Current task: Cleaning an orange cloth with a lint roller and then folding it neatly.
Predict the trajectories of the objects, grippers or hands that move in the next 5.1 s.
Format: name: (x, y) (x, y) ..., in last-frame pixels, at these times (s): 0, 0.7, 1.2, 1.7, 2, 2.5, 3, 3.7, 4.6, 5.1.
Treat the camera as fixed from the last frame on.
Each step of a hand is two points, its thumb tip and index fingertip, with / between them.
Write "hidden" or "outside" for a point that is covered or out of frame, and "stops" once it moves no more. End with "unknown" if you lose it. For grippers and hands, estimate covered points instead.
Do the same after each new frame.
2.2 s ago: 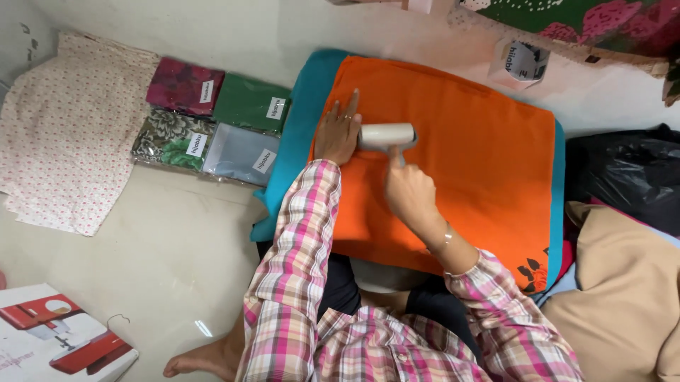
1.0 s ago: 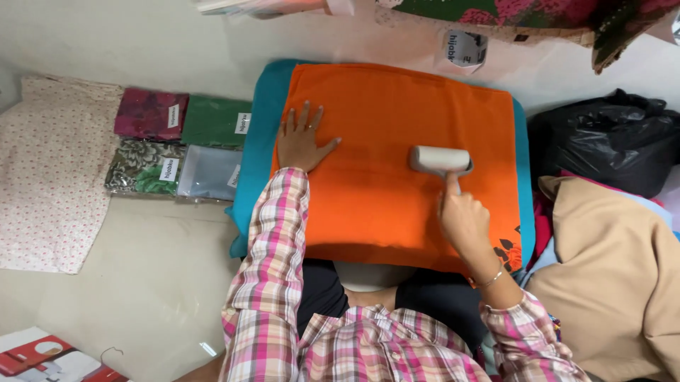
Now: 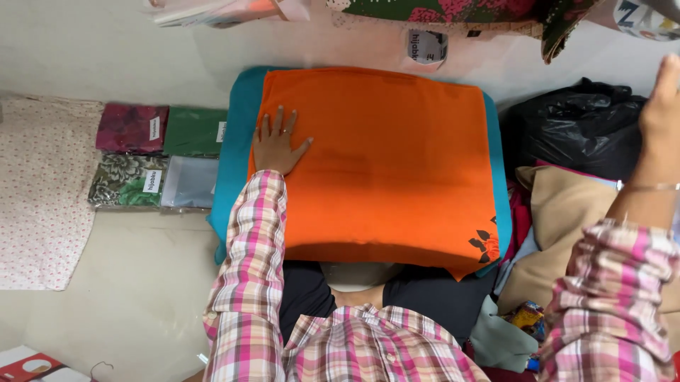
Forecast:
white lint roller with grey handle: (506, 128) (596, 108) (596, 108) (596, 108) (596, 108) (596, 108) (596, 108) (596, 108) (596, 108) (539, 106)
orange cloth with rose print: (374, 168) (381, 167) (380, 169) (373, 189) (373, 205) (368, 208) (371, 206) (358, 189) (361, 165) (361, 179)
left hand: (311, 139)/(293, 110) (275, 100)/(269, 105) (273, 85)/(265, 94) (254, 155)/(263, 150) (257, 212)/(262, 209) (256, 163)/(255, 157) (251, 147)/(248, 131) (208, 77)/(193, 62) (258, 123)/(247, 108) (266, 184)/(258, 157)
right hand: (673, 57)/(655, 61) (591, 117)/(576, 110) (466, 108)/(475, 108) (515, 177)/(518, 161) (497, 220)/(491, 206) (498, 180)/(489, 168) (498, 159)/(505, 148) (588, 123)/(600, 112) (481, 161)/(492, 140) unknown

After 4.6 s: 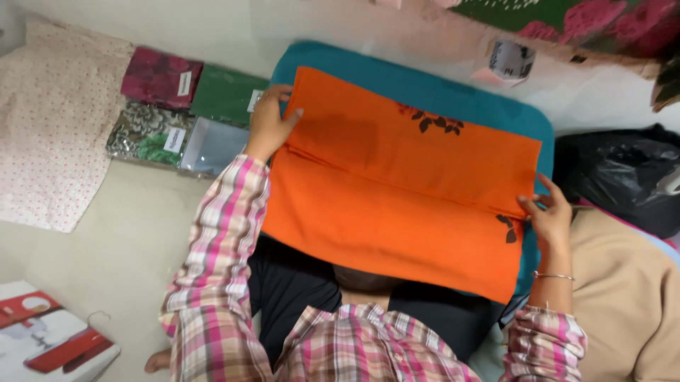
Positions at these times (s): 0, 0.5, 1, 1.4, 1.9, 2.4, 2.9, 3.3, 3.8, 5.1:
white lint roller with grey handle: (673, 185) (621, 166) (576, 150) (338, 145) (321, 156) (315, 194) (321, 195) (357, 147) (397, 150) (510, 186)
left hand: (299, 108)/(290, 89) (296, 175)/(293, 145) (292, 206)/(269, 186) (290, 201)/(272, 181) (315, 138)/(308, 125) (310, 139)/(300, 114) (315, 138)/(308, 109) (332, 149)/(325, 125) (352, 119)/(348, 96) (347, 121)/(334, 93)

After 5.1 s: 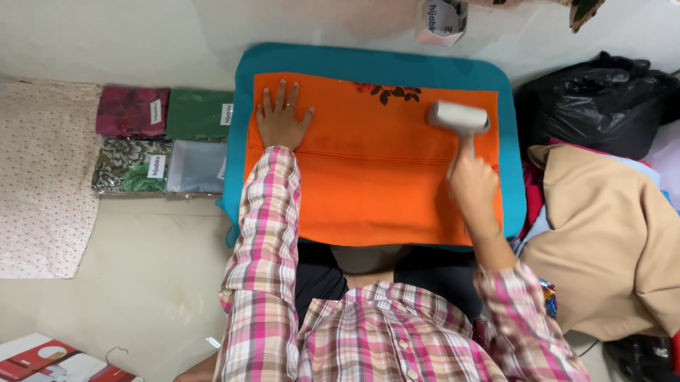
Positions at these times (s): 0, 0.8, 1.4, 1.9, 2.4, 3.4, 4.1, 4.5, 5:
white lint roller with grey handle: (462, 126) (484, 166) (485, 166) (462, 90) (452, 150) (376, 93) (318, 113) (300, 85) (330, 92)
left hand: (312, 110)/(295, 87) (314, 109)/(294, 86) (313, 109)/(294, 86) (312, 109)/(294, 86) (305, 116)/(291, 92) (302, 117)/(284, 93) (283, 106)/(262, 81) (287, 111)/(254, 80) (287, 109)/(278, 86)
right hand: (455, 159)/(466, 147) (475, 201)/(492, 178) (474, 201)/(493, 178) (457, 126)/(471, 126) (448, 189)/(461, 163) (367, 135)/(380, 133) (319, 151)/(322, 122) (300, 128)/(308, 122) (340, 134)/(338, 111)

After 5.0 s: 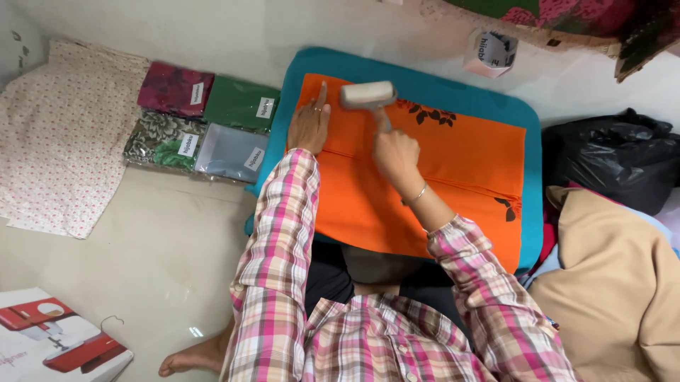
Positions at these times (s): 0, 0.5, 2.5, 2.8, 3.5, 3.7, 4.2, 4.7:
white lint roller with grey handle: (371, 102) (425, 129) outside outside (656, 131) stops
orange cloth with rose print: (410, 172) (410, 172) (410, 172) (410, 172) (406, 173) (406, 174) (416, 156) (406, 141)
left hand: (329, 110)/(324, 88) (349, 128)/(332, 99) (337, 253)/(356, 194) (308, 219)/(322, 208) (281, 210)/(289, 205) (269, 203)/(284, 196) (277, 121)/(293, 117) (308, 84)/(308, 84)
right hand: (377, 141)/(379, 119) (429, 170)/(433, 149) outside (647, 125)/(666, 99) (483, 271)/(505, 234) (497, 267)/(495, 250) (547, 187)/(549, 183) (515, 141)/(517, 139)

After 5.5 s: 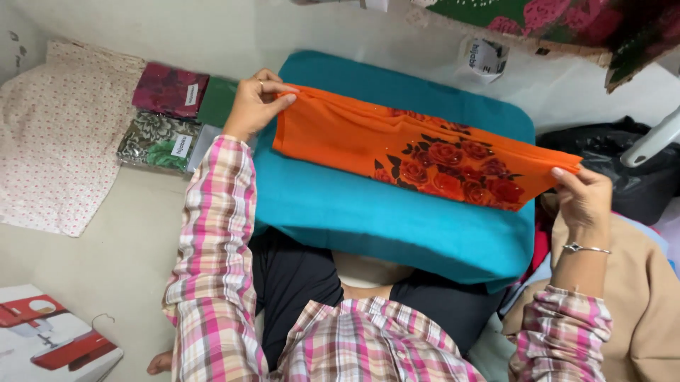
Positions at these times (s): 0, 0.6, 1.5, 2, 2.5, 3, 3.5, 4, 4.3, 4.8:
orange cloth with rose print: (409, 152) (404, 179) (394, 179) (396, 187) (387, 213) (387, 200) (394, 197) (392, 198) (392, 200) (392, 195)
left hand: (294, 95)/(295, 89) (292, 109)/(293, 103) (363, 179)/(374, 130) (340, 156)/(357, 153) (267, 250)/(271, 263) (312, 237)/(308, 221) (285, 181)/(291, 178) (287, 195)/(277, 197) (262, 217)/(273, 204) (284, 234)/(275, 225)
right hand: (555, 169)/(556, 161) (544, 169)/(551, 169) (506, 186)/(511, 184) (535, 270)/(534, 270) (521, 308)/(517, 307) (493, 265)/(493, 258) (499, 229)/(492, 219) (509, 241)/(501, 234) (522, 263)/(518, 246) (469, 270)/(478, 265)

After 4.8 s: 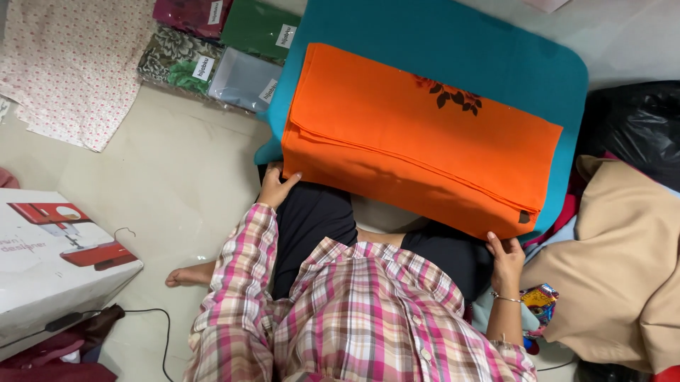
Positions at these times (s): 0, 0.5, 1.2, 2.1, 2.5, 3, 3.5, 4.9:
orange cloth with rose print: (420, 143) (417, 148) (426, 145) (432, 129) (432, 130) (432, 130) (422, 121) (422, 121)
left hand: (303, 173)/(294, 163) (288, 184)/(280, 182) (272, 165)/(289, 158) (332, 62)/(335, 54) (323, 53)/(327, 58) (326, 52)/(330, 55) (387, 104)/(383, 97) (376, 76)/(375, 54)
right hand: (489, 231)/(498, 228) (491, 243)/(505, 241) (574, 225)/(577, 216) (551, 128)/(551, 121) (560, 126)/(561, 129) (559, 123)/(559, 118) (493, 119)/(499, 105) (542, 116)/(548, 110)

